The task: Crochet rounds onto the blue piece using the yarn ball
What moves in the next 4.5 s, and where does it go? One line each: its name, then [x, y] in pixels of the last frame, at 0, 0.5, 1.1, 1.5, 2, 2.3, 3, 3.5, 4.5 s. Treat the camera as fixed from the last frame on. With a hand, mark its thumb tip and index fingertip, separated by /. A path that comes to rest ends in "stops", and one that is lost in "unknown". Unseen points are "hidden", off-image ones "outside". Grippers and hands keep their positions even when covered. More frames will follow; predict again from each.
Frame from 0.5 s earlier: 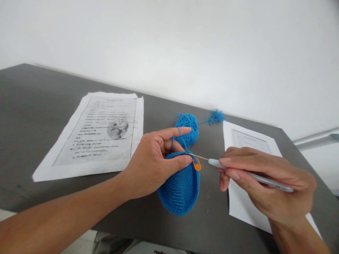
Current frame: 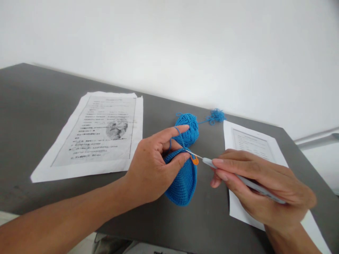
blue crocheted piece with orange stitch marker: [181, 180] [181, 176] [183, 184] [179, 179] [176, 176] [175, 174] [169, 175] stops
gray-handled crochet hook: [231, 174] [222, 178] [222, 170] [197, 159] [194, 159] [198, 163] [208, 167] [205, 171] [206, 168]
left hand: [191, 151]/[187, 129] [190, 152]/[188, 129] [205, 165]/[195, 132] [208, 150]/[192, 133] [198, 154]/[189, 128] [193, 155]/[186, 128] [186, 155]/[191, 138] [185, 156]/[189, 142] [187, 155]/[190, 137]
right hand: [214, 173]/[211, 162] [206, 173]/[196, 161] [211, 165]/[208, 158] [205, 183]/[185, 164] [205, 183]/[190, 164] [213, 188]/[192, 173] [224, 176]/[203, 175] [237, 198]/[202, 176] [228, 192]/[204, 172]

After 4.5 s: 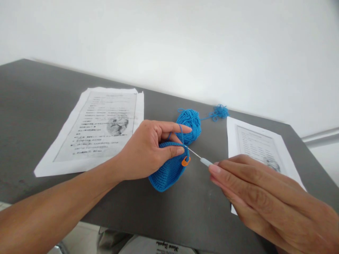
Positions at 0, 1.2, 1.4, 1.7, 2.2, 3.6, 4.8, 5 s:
blue crocheted piece with orange stitch marker: [167, 169] [172, 174] [174, 174] [174, 174] [175, 177] [176, 168] [174, 166] [171, 164]
gray-handled crochet hook: [208, 164] [217, 156] [219, 154] [223, 154] [235, 158] [226, 172] [198, 158] [200, 160]
left hand: [188, 151]/[191, 133] [192, 152]/[196, 138] [194, 152]/[197, 135] [194, 151]/[196, 130] [195, 154]/[189, 122] [186, 146]/[183, 116] [192, 146]/[185, 118] [189, 143]/[184, 119]
right hand: [231, 188]/[206, 168] [219, 150]/[213, 150] [222, 148]/[215, 148] [226, 148]/[218, 148] [231, 155]/[228, 149] [207, 169]/[201, 155] [208, 186]/[191, 169] [214, 184]/[194, 171]

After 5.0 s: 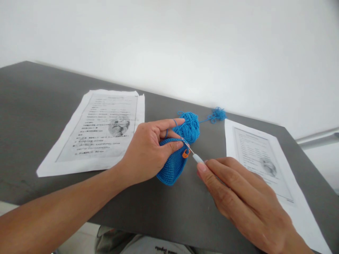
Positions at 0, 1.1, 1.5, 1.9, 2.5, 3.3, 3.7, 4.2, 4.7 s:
blue crocheted piece with orange stitch marker: [172, 164] [170, 173] [169, 178] [169, 176] [172, 170] [178, 168] [170, 174] [165, 173] [161, 173]
gray-handled crochet hook: [199, 160] [210, 170] [241, 180] [241, 177] [217, 154] [206, 167] [219, 170] [229, 170] [216, 168]
left hand: [189, 144]/[184, 121] [185, 159]/[195, 145] [188, 167]/[200, 153] [192, 161]/[199, 144] [192, 150]/[196, 139] [203, 146]/[194, 124] [199, 154]/[200, 134] [192, 154]/[198, 141] [188, 159]/[194, 152]
right hand: [213, 183]/[194, 171] [225, 177]/[213, 181] [229, 182]/[223, 175] [225, 176]/[224, 168] [223, 148]/[218, 151] [197, 166]/[191, 156] [206, 172]/[217, 158] [218, 172]/[219, 160] [232, 182]/[221, 170]

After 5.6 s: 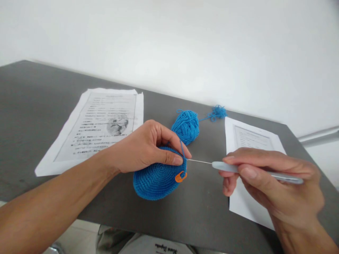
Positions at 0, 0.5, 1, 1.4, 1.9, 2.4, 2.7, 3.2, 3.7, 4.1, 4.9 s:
blue crocheted piece with orange stitch marker: [158, 176] [177, 176] [177, 176] [178, 182] [177, 183] [178, 180] [178, 175] [181, 175] [178, 175] [174, 171] [167, 166]
gray-handled crochet hook: [241, 170] [213, 151] [214, 150] [219, 154] [234, 162] [236, 167] [234, 170] [212, 173] [217, 158] [195, 154] [200, 160]
left hand: [187, 164]/[190, 161] [202, 161]/[194, 152] [200, 158]/[195, 145] [201, 162]/[196, 135] [198, 157]/[196, 135] [196, 153]/[194, 132] [190, 149]/[190, 130] [187, 147]/[191, 130] [201, 149]/[191, 130] [204, 146]/[191, 130] [185, 146]/[186, 129]
right hand: [239, 169]/[229, 159] [215, 148]/[210, 145] [214, 149]/[210, 144] [216, 155]/[213, 147] [226, 163]/[221, 153] [222, 169]/[220, 156] [219, 170]/[212, 157] [202, 166]/[193, 160] [212, 156]/[210, 148] [204, 177]/[189, 160] [218, 187]/[198, 162]

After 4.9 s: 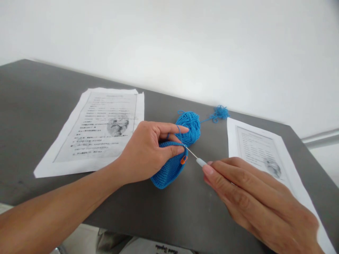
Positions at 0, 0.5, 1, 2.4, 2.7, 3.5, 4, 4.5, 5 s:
blue crocheted piece with orange stitch marker: [168, 168] [168, 173] [168, 175] [200, 140] [248, 46] [89, 193] hidden hidden hidden
gray-handled crochet hook: [203, 164] [212, 167] [249, 177] hidden hidden hidden hidden hidden hidden
left hand: [187, 148]/[188, 131] [189, 156]/[191, 156] [192, 158]/[196, 156] [227, 116]/[235, 107] unknown
right hand: [221, 191]/[201, 166] [230, 185]/[217, 174] [231, 173]/[232, 163] unknown

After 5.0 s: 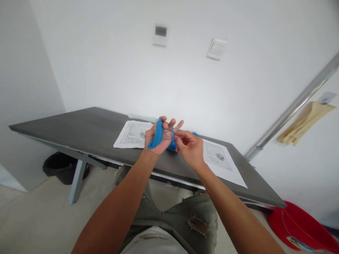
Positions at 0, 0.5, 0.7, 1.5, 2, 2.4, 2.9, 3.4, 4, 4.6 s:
blue crocheted piece with orange stitch marker: [157, 135] [161, 142] [165, 144] [161, 137] [159, 137] [156, 136] [152, 136] [150, 137] [150, 134] [162, 140]
gray-handled crochet hook: [145, 118] [153, 130] [163, 132] [160, 119] [158, 116] [151, 113] [146, 115] [145, 116] [143, 107] [172, 129]
left hand: [161, 116]/[161, 118] [166, 128]/[165, 129] [170, 133]/[168, 132] [163, 126]/[162, 126] [161, 127]/[162, 125] [162, 127]/[159, 125] [158, 127]/[155, 126] [156, 128]/[153, 126] [156, 124]/[153, 122] [165, 131]/[161, 131]
right hand: [171, 136]/[172, 132] [173, 139]/[175, 134] [177, 138]/[180, 138] [191, 137]/[192, 139] [163, 141]/[166, 140] [163, 147]/[161, 142] [172, 140]/[176, 144] [174, 139]/[178, 140] [174, 135]/[177, 144] [174, 138]/[172, 132]

